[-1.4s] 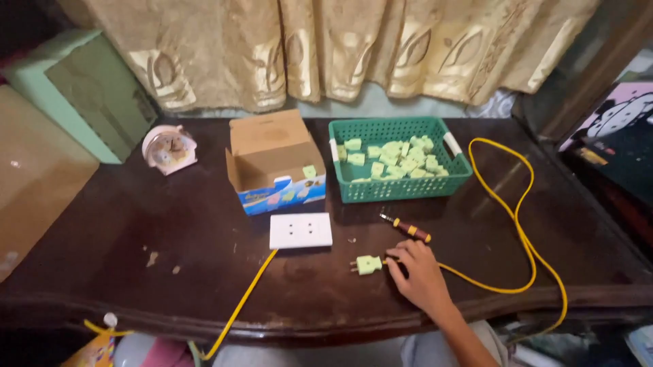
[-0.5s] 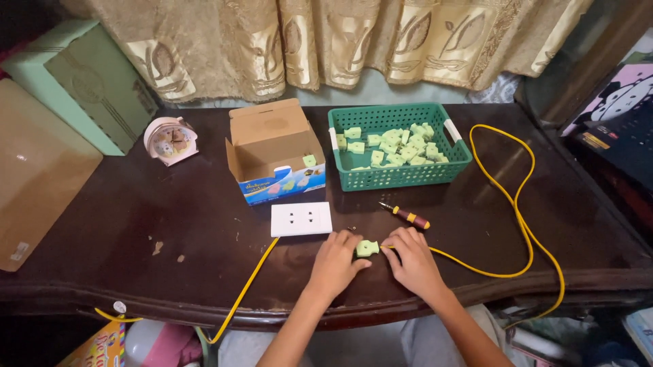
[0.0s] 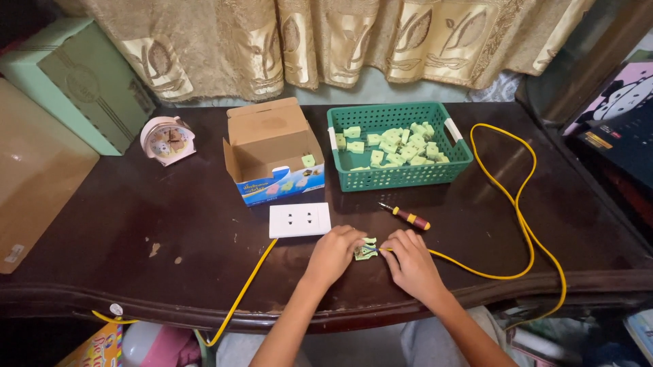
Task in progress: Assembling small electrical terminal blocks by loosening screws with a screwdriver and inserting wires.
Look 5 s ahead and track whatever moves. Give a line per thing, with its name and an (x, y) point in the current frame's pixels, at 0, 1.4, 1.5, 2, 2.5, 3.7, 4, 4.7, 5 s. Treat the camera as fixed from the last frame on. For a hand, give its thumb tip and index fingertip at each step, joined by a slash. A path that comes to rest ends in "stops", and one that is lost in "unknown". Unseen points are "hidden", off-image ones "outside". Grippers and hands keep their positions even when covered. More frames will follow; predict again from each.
maroon and yellow screwdriver: (407, 216) (407, 216) (407, 216) (407, 216) (407, 216) (381, 234) (373, 238) stops
brass plug pin: hidden hidden hidden hidden (364, 246) (344, 227) (349, 225) stops
left hand: (364, 244)/(363, 243) (366, 254)/(363, 236) (365, 252)/(363, 236) (355, 244)/(355, 239) (360, 247)/(360, 246) (341, 229)/(342, 228) (347, 232)/(344, 225) stops
right hand: (382, 253)/(383, 252) (389, 246)/(387, 244) (389, 246)/(388, 244) (389, 247)/(388, 244) (386, 250)/(384, 248) (374, 240)/(385, 226) (368, 246)/(374, 235) (367, 244)/(370, 234) (367, 242)/(368, 231)

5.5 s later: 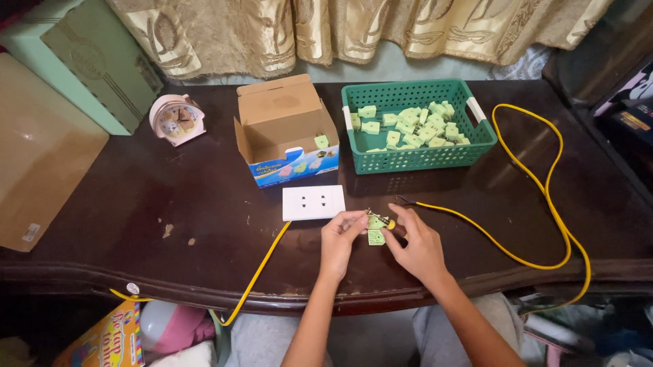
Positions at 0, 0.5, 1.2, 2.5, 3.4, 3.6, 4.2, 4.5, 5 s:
right hand: (383, 231)/(389, 208) (385, 229)/(396, 222) (386, 225)/(388, 215) (386, 226)/(388, 217) (386, 230)/(395, 226) (385, 228)/(390, 219) (382, 229)/(388, 212) (389, 231)/(396, 221) (385, 228)/(389, 219)

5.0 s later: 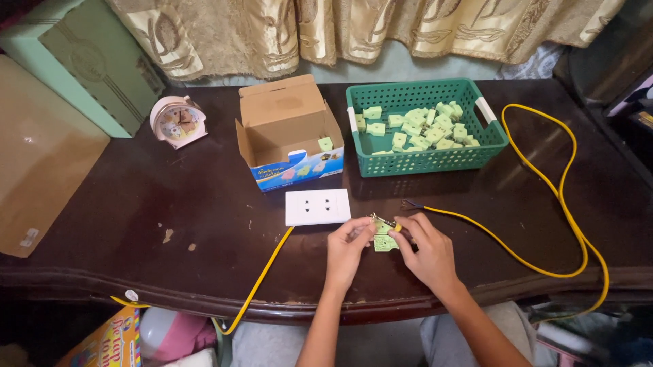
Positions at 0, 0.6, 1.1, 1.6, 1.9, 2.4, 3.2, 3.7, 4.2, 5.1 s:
brass plug pin: (372, 218) (374, 218) (374, 219) (374, 218) (373, 219) (373, 218) (375, 219) (374, 220) (376, 239) (377, 242)
left hand: (374, 228)/(373, 220) (374, 230)/(374, 221) (375, 230)/(375, 222) (376, 230)/(374, 221) (375, 230)/(373, 221) (374, 230)/(373, 221) (376, 232)/(374, 224) (376, 232)/(375, 224) (372, 240)/(373, 233) (358, 237)/(356, 236)

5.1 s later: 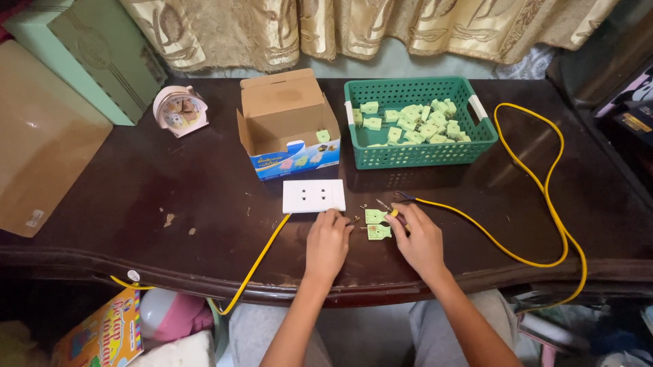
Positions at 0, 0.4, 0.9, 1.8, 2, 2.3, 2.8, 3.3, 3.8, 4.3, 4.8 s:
brass plug pin: (354, 219) (356, 213) (363, 207) stops
left hand: (351, 225)/(349, 224) (349, 220)/(347, 223) (359, 215)/(358, 205) (363, 216)/(361, 207) (365, 218)/(363, 208) stops
right hand: (387, 217)/(394, 209) (382, 227)/(391, 212) (383, 227)/(393, 220) (384, 220)/(386, 214) (385, 220)/(384, 212) (379, 228)/(386, 211) (382, 223)/(387, 215) (380, 225)/(385, 208) (386, 228)/(393, 220) (383, 222)/(387, 216) (385, 221)/(385, 214)

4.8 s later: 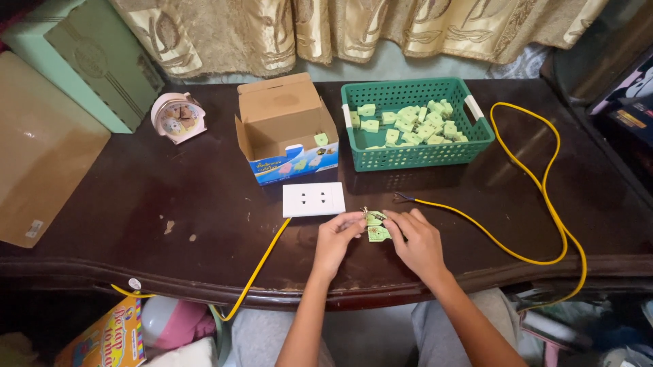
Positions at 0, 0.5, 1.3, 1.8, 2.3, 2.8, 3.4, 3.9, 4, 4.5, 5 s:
maroon and yellow screwdriver: (386, 219) (389, 226) (384, 220) (390, 227) (388, 220) (389, 227) (388, 221) (390, 226) (390, 227) (390, 228) (399, 221)
right hand: (385, 222)/(384, 216) (382, 230)/(392, 215) (384, 222)/(384, 213) (383, 229)/(392, 219) (382, 224)/(387, 217) (380, 228)/(384, 212) (382, 225)/(388, 219) (383, 225)/(384, 217) (380, 229)/(387, 219) (381, 232)/(389, 226) (386, 222)/(399, 217)

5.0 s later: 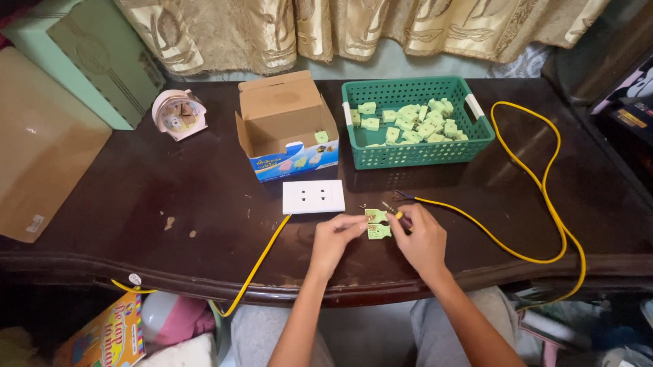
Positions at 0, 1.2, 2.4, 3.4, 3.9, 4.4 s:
left hand: (367, 224)/(366, 215) (377, 243)/(370, 238) (357, 222)/(356, 215) (371, 230)/(365, 233) (377, 224)/(368, 221) (380, 236)/(377, 216)
right hand: (386, 218)/(399, 214) (384, 214)/(388, 203) (375, 240)/(373, 235) (384, 228)/(382, 219) (383, 224)/(376, 217) (384, 217)/(377, 210)

